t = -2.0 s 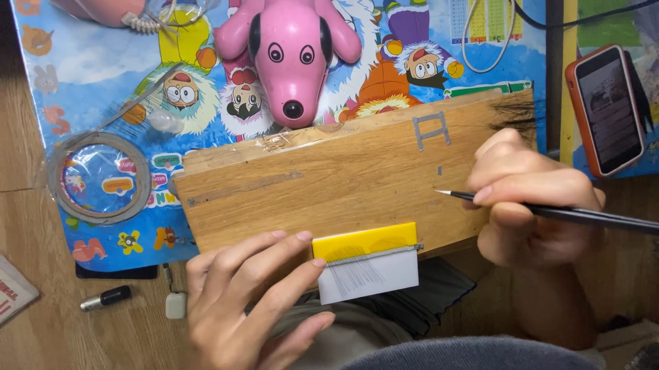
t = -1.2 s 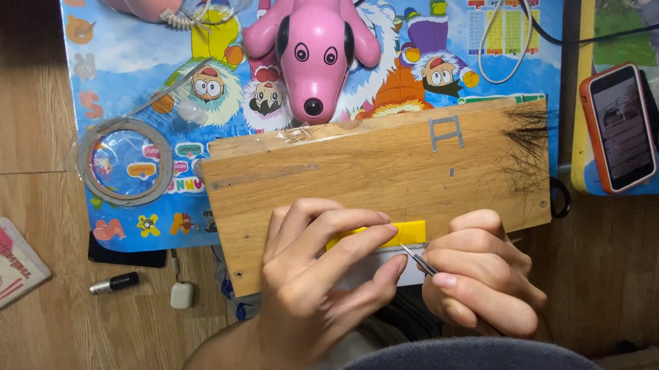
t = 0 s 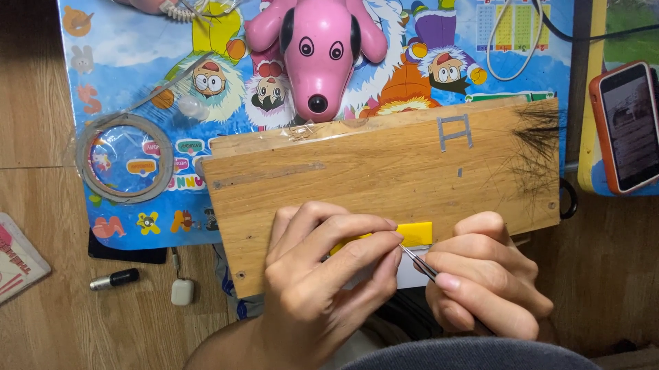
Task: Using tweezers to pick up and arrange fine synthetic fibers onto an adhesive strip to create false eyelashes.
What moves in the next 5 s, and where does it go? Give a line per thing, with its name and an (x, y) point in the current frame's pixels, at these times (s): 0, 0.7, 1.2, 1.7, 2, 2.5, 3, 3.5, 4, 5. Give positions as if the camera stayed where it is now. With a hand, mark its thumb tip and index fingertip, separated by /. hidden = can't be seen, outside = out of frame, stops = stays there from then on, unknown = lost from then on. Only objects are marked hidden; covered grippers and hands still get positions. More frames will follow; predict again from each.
black tweezers: (474, 314) (529, 311) (604, 147) (540, 73) (534, 70) (548, 72) (531, 76) (533, 80) (548, 79) (555, 229)
left hand: (400, 238)/(399, 241) (405, 249)/(399, 238) (351, 244)/(355, 222) (348, 246)/(353, 227) (347, 249)/(352, 227) (343, 248)/(355, 229) (343, 249)/(354, 227) (343, 250)/(352, 228) (343, 249)/(351, 228) (333, 297)/(324, 257)
right hand: (451, 303)/(449, 279) (501, 305)/(488, 275) (539, 139)/(510, 169) (488, 85)/(489, 115) (485, 81)/(489, 117) (501, 73)/(501, 105) (482, 87)/(480, 110) (480, 91)/(479, 121) (495, 85)/(493, 116) (508, 228)/(492, 237)

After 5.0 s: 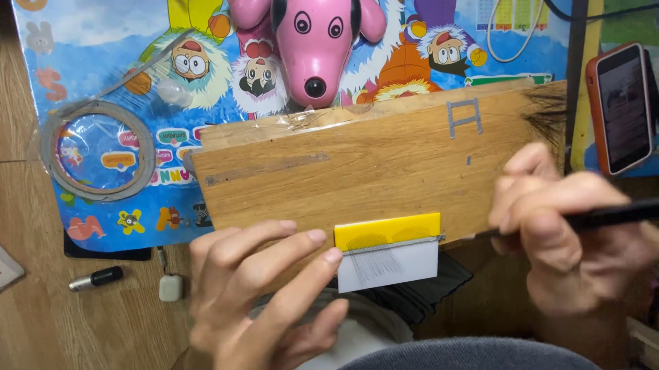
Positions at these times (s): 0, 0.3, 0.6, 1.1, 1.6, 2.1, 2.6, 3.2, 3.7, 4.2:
black tweezers: (589, 220) (503, 279) (473, 260) (460, 255) (459, 256) (457, 255) (455, 255) stops
left hand: (346, 300)/(334, 257) (358, 300)/(352, 237) (345, 279)/(348, 235) (342, 277)/(347, 235) (340, 278)/(347, 238) (338, 277)/(348, 239) (342, 276)/(345, 247) stops
right hand: (538, 220)/(514, 229) (424, 273)/(418, 277) (391, 252)/(395, 264) (380, 248)/(383, 262) (379, 248)/(382, 262) (376, 249)/(382, 260) stops

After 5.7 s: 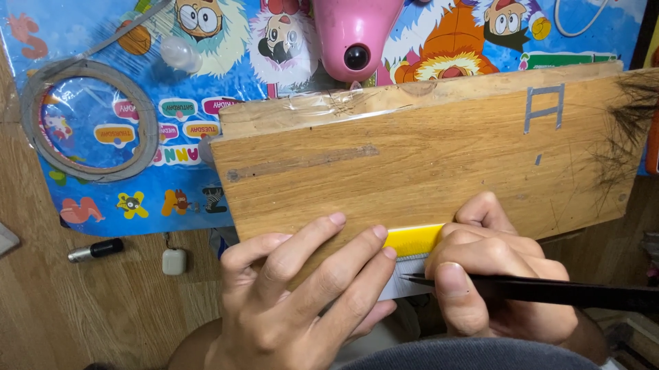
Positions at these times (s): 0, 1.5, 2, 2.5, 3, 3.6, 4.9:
black tweezers: (544, 291) (537, 336) (459, 339) (451, 335) (443, 334) (436, 335) outside
left hand: (393, 296)/(395, 255) (391, 308)/(390, 258) (384, 277)/(397, 275) (387, 300)/(398, 276) (387, 289)/(398, 277) (388, 308)/(396, 270) (392, 313)/(389, 277)
right hand: (443, 268)/(439, 277) (512, 314)/(525, 326) (432, 326)/(424, 299) (442, 333)/(424, 293) (437, 332)/(414, 293) (424, 329)/(410, 292) outside/(627, 348)

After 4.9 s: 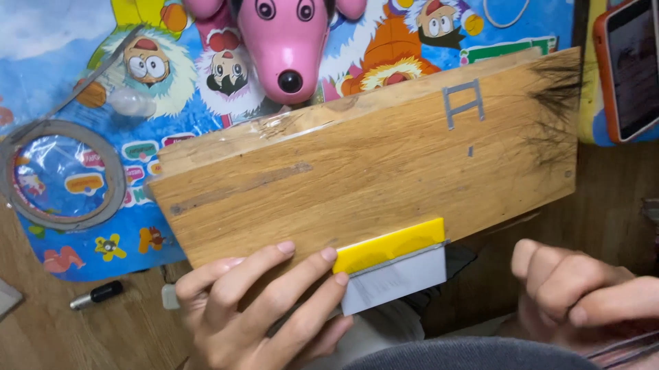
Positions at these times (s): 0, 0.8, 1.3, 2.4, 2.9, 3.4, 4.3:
black tweezers: (613, 344) outside outside outside outside outside outside
left hand: (343, 316)/(342, 281) (353, 294)/(355, 254) (356, 289)/(357, 251) (371, 285)/(363, 249) stops
right hand: (641, 355)/(582, 322) (637, 170)/(591, 156) (606, 126)/(596, 125) (604, 133)/(571, 114) (631, 113)/(609, 88) (650, 101)/(624, 76) (639, 88)/(626, 62)

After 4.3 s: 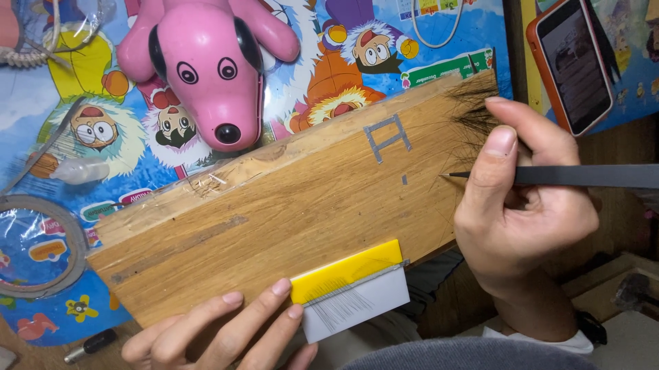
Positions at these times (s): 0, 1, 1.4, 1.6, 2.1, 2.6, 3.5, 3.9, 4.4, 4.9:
black tweezers: (566, 176) (471, 286) (448, 273) (444, 272) (438, 274) (438, 275) (437, 276) (440, 278) (445, 280) outside
left hand: (302, 341)/(294, 302) (277, 312)/(279, 290) (272, 293)/(281, 284) (276, 294)/(286, 288) (267, 297)/(279, 291) (265, 308)/(285, 295) (284, 304)/(291, 301) (279, 312)/(290, 305) (268, 309)/(279, 297) (271, 359)/(265, 348)
right hand: (501, 131)/(495, 103) (403, 295)/(368, 246) (384, 292)/(357, 251) (378, 290)/(352, 248) (373, 293)/(346, 254) (372, 292)/(348, 252) (368, 295)/(340, 252) (366, 291)/(341, 252) (375, 289)/(349, 252) outside/(427, 330)

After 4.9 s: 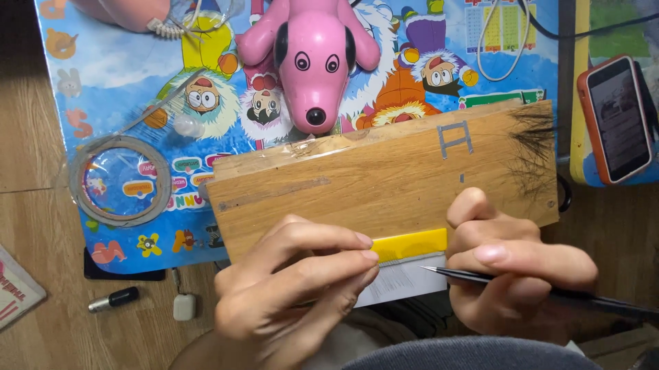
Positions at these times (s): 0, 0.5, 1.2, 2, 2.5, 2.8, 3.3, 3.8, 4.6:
black tweezers: (546, 294) (539, 326) (524, 321) (488, 358) (455, 361) (446, 358) (529, 318) (497, 182) (464, 166)
left hand: (373, 270)/(375, 257) (388, 295)/(390, 285) (407, 311)/(406, 268) (400, 288)/(409, 279) (395, 290)/(405, 279) (393, 292)/(404, 283) (394, 296)/(404, 286) (398, 302)/(410, 295) (403, 312)/(417, 303)
right hand: (527, 284)/(505, 259) (541, 336)/(503, 287) (520, 326)/(490, 282) (475, 359)/(460, 333) (430, 347)/(430, 320) (426, 348)/(425, 322) (495, 326)/(464, 319) (431, 214)/(444, 261) (397, 215)/(419, 260)

